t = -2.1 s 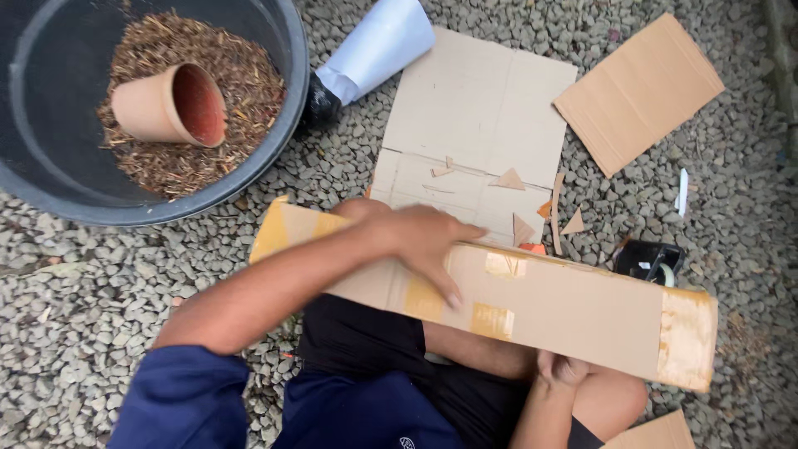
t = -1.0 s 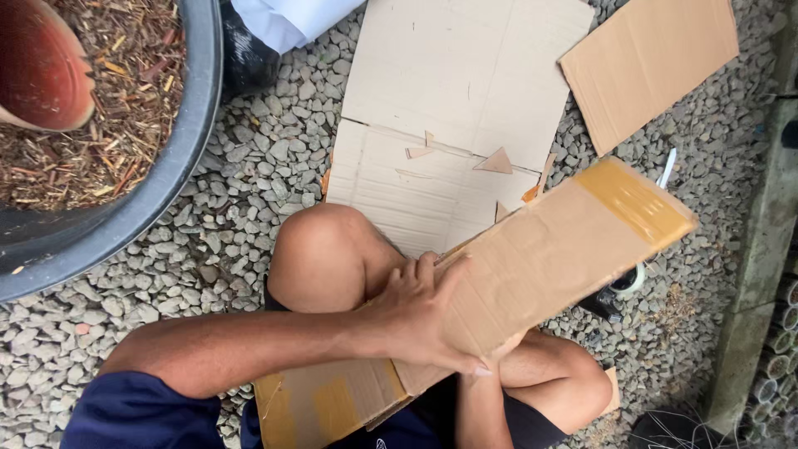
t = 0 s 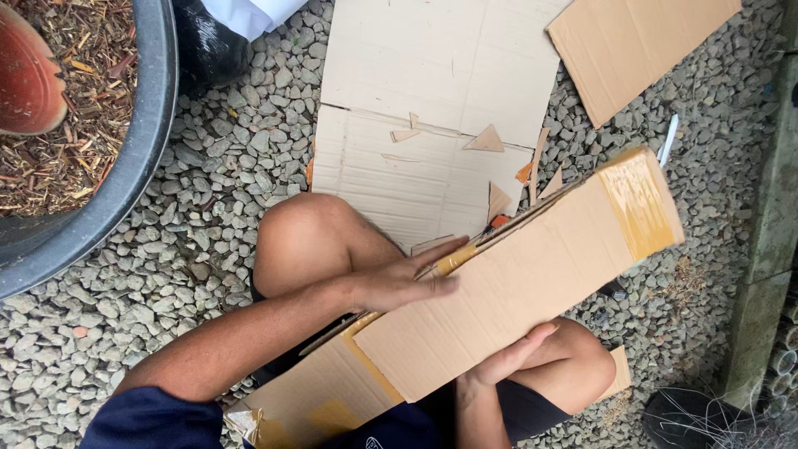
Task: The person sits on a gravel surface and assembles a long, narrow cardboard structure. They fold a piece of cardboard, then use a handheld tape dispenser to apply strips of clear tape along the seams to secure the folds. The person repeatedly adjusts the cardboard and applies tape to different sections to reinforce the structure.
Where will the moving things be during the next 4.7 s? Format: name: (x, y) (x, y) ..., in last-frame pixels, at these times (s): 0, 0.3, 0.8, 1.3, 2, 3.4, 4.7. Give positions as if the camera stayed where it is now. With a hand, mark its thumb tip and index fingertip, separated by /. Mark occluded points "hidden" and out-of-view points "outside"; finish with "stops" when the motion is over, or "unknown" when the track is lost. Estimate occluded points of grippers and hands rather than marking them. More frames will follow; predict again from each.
long taped cardboard package: (461, 312) (464, 330) (470, 341) (435, 295) (436, 300) (401, 344) (390, 311)
left hand: (458, 282)/(461, 239) (459, 349)/(478, 277) (468, 351)/(488, 273) (441, 361)/(430, 225) (442, 374)/(437, 249) (425, 393)/(455, 299) (431, 310)/(455, 236)
right hand: (553, 331)/(536, 279) (547, 351)/(529, 306) (539, 355)/(521, 303) (486, 297)/(472, 269) (467, 304)/(456, 270) (477, 337)/(509, 317) (509, 341)/(536, 318)

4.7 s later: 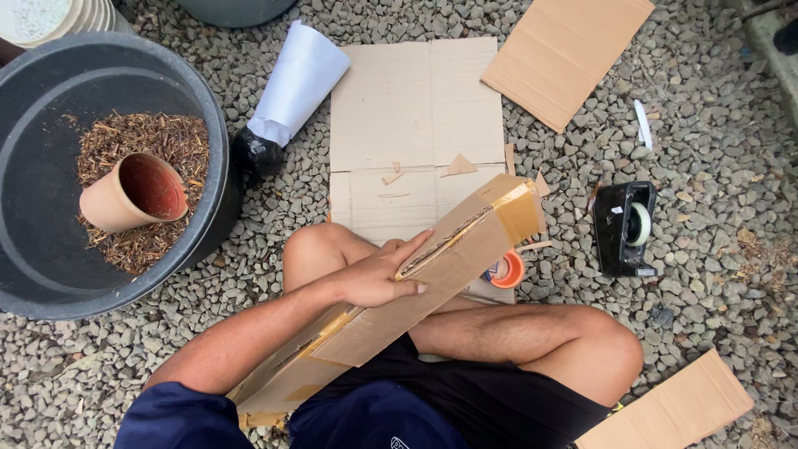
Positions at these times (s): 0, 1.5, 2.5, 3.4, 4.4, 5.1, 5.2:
long taped cardboard package: (387, 299) (328, 349) (330, 275) (409, 330) stops
orange and blue handheld tape dispenser: (503, 268) (503, 268) (492, 259) (674, 323) outside (518, 354) (511, 357)
left hand: (421, 292)/(429, 228) (347, 287)/(349, 242) (347, 259)/(350, 210) (442, 348)/(462, 285) (499, 241)/(501, 240) (479, 272)/(495, 275) (479, 279)/(497, 280)
right hand: (500, 305)/(517, 276) (499, 204)/(498, 210) (473, 267)/(501, 278) (675, 374)/(668, 353) outside (486, 374)/(529, 369) (481, 371)/(525, 370)

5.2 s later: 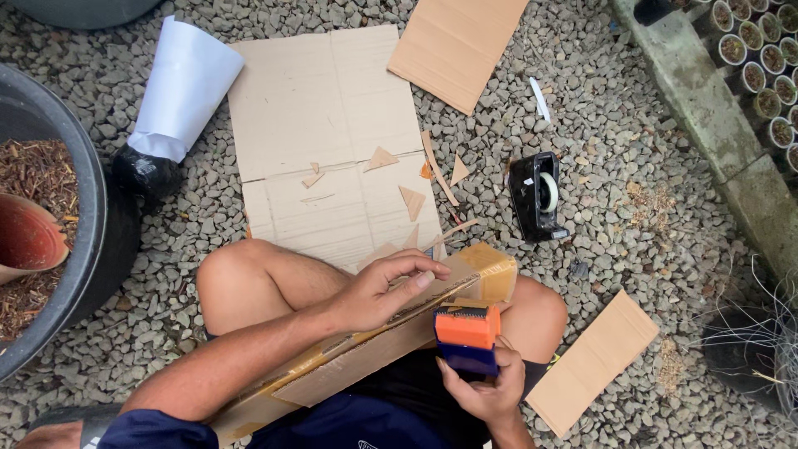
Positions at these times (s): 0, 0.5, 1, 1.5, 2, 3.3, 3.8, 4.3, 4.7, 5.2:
long taped cardboard package: (362, 343) (362, 343) (362, 343) (360, 341) (372, 298) (369, 308) (396, 338) (392, 363) (391, 303) (414, 313)
orange and blue handheld tape dispenser: (468, 340) (449, 371) (447, 369) (473, 372) (545, 369) (588, 395) (606, 404) (536, 412) (530, 395) (484, 405)
left hand: (427, 279)/(443, 275) (394, 292)/(407, 286) (416, 321)/(427, 319) (388, 314)/(388, 268) (357, 341)/(368, 258) (386, 359)/(436, 296) (391, 333)/(424, 289) (398, 343)/(424, 311) (366, 269)/(388, 286) (387, 287)/(405, 305)
right hand: (443, 362)/(482, 352) (424, 396)/(460, 381) (424, 390)/(460, 376) (446, 403)/(484, 383) (502, 399)/(552, 379) (535, 415)/(603, 387) (556, 428)/(625, 397) (505, 446)/(555, 392) (494, 414)/(519, 421) (474, 417)/(498, 389)

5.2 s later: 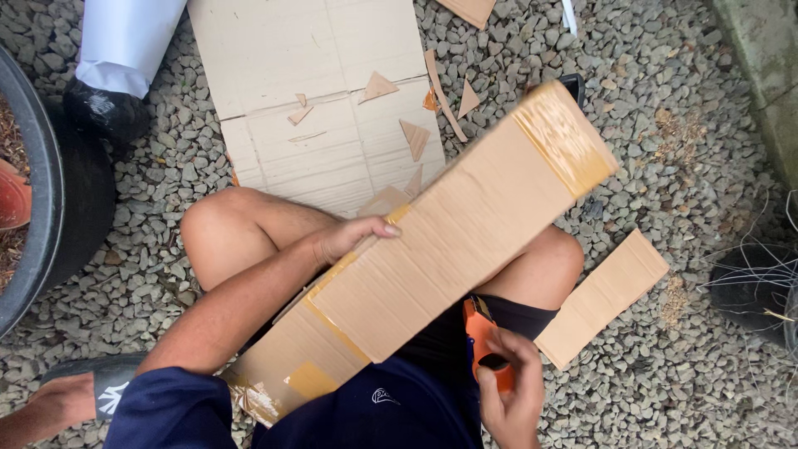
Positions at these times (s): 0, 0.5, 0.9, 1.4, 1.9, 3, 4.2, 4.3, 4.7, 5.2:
long taped cardboard package: (418, 256) (439, 294) (434, 274) (422, 269) (418, 278) (403, 319) (418, 322) (417, 323) (426, 319) (429, 319)
orange and blue handheld tape dispenser: (489, 347) (494, 357) (494, 357) (494, 357) (494, 357) (486, 350) (482, 353) (485, 353) (487, 360) (485, 363)
left hand: (389, 229)/(408, 247) (416, 303)/(451, 249) (401, 279)/(433, 243) (388, 265)/(406, 223) (400, 272)/(416, 234) (423, 318)/(456, 267) (466, 294)/(461, 296) (466, 289)/(458, 293) (461, 261)/(454, 270) (450, 277)/(430, 210)
right hand: (479, 361)/(505, 334) (468, 309)/(489, 287) (444, 328)/(461, 304) (406, 338)/(404, 313) (404, 333)/(400, 314) (482, 381)/(485, 358) (475, 378)/(480, 362) (480, 378)/(486, 364) (479, 383)/(485, 365) (477, 386)/(483, 369)

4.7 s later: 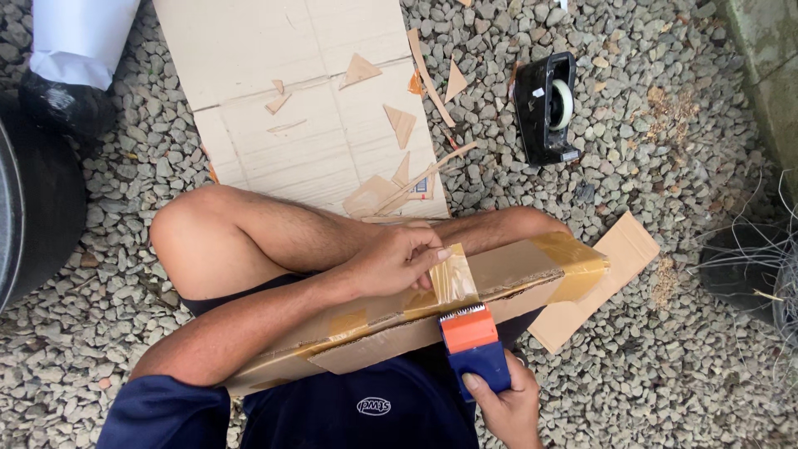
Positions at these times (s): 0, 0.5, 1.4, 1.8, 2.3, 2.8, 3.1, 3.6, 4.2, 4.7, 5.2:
long taped cardboard package: (411, 316) (415, 315) (374, 298) (370, 298) (368, 290) (375, 290) (379, 286) (413, 288) (375, 296) (371, 295) (367, 293)
orange and blue handheld tape dispenser: (475, 352) (474, 355) (451, 288) (452, 288) (457, 315) (471, 382) (466, 360) (485, 345) (469, 312) (472, 315) (482, 382)
left hand: (446, 255)/(438, 264) (434, 271)/(413, 202) (401, 287)/(395, 237) (425, 337)/(403, 252) (421, 328)/(403, 249) (421, 321)/(403, 249) (424, 323)/(407, 247) (417, 315)/(411, 250) (411, 278)/(400, 217) (414, 317)/(412, 242) (417, 317)/(411, 241)
right hand: (468, 375)/(474, 357) (467, 378)/(472, 360) (460, 304)/(448, 296) (456, 306)/(445, 295) (466, 330)/(460, 331) (479, 398)/(472, 390) (474, 373)/(466, 371) (496, 369)/(485, 358) (478, 323)/(465, 323) (483, 330)/(475, 330) (490, 394)/(485, 388)

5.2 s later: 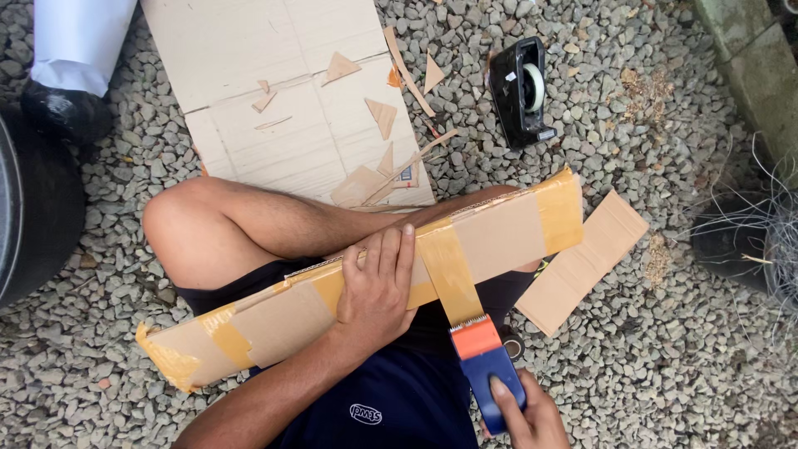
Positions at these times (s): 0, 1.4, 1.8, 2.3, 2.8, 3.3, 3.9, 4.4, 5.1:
long taped cardboard package: (368, 281) (364, 259) (355, 256) (389, 230) (371, 178) (368, 202) (354, 221) (355, 265) (342, 217)
orange and blue handheld tape dispenser: (487, 372) (493, 300) (485, 332) (464, 287) hidden hidden hidden (369, 135) (369, 135)
left hand: (417, 304)/(406, 227) (424, 288)/(424, 208) (411, 283)/(429, 203) (406, 277)/(427, 199) (357, 174)/(395, 82) (374, 173)/(395, 103) (392, 207)/(402, 134) (361, 268)/(361, 205) (125, 307)/(133, 306)
right hand: (496, 382)/(491, 378) (506, 309)/(498, 313) (493, 336)/(488, 342) (460, 248)/(448, 262) (408, 157)/(424, 150) (489, 162)/(468, 124) (440, 152)/(443, 127) (422, 235)/(427, 217) (421, 168)/(447, 147)

